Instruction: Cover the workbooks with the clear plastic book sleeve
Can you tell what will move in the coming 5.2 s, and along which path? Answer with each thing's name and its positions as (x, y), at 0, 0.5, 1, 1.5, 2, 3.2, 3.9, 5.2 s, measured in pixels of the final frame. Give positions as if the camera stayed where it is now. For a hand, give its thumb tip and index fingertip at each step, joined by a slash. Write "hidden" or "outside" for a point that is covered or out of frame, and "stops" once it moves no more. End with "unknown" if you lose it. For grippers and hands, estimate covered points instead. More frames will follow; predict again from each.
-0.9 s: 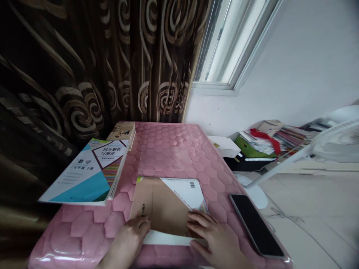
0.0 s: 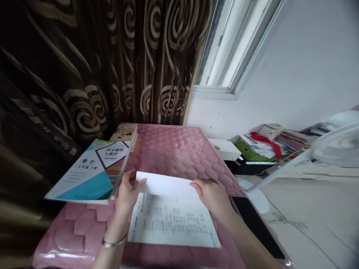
left hand: (143, 178)/(136, 171) (144, 171)/(143, 169) (149, 158)/(149, 158) (145, 169)/(145, 159) (146, 172)/(147, 165) (142, 178)/(141, 174) (141, 177)/(140, 173) (141, 177)/(135, 171)
right hand: (193, 183)/(194, 187) (153, 192)/(152, 178) (149, 191)/(151, 176) (150, 194)/(150, 178) (150, 194)/(149, 180) (186, 178)/(189, 173) (195, 174)/(197, 174) (191, 172)/(194, 175)

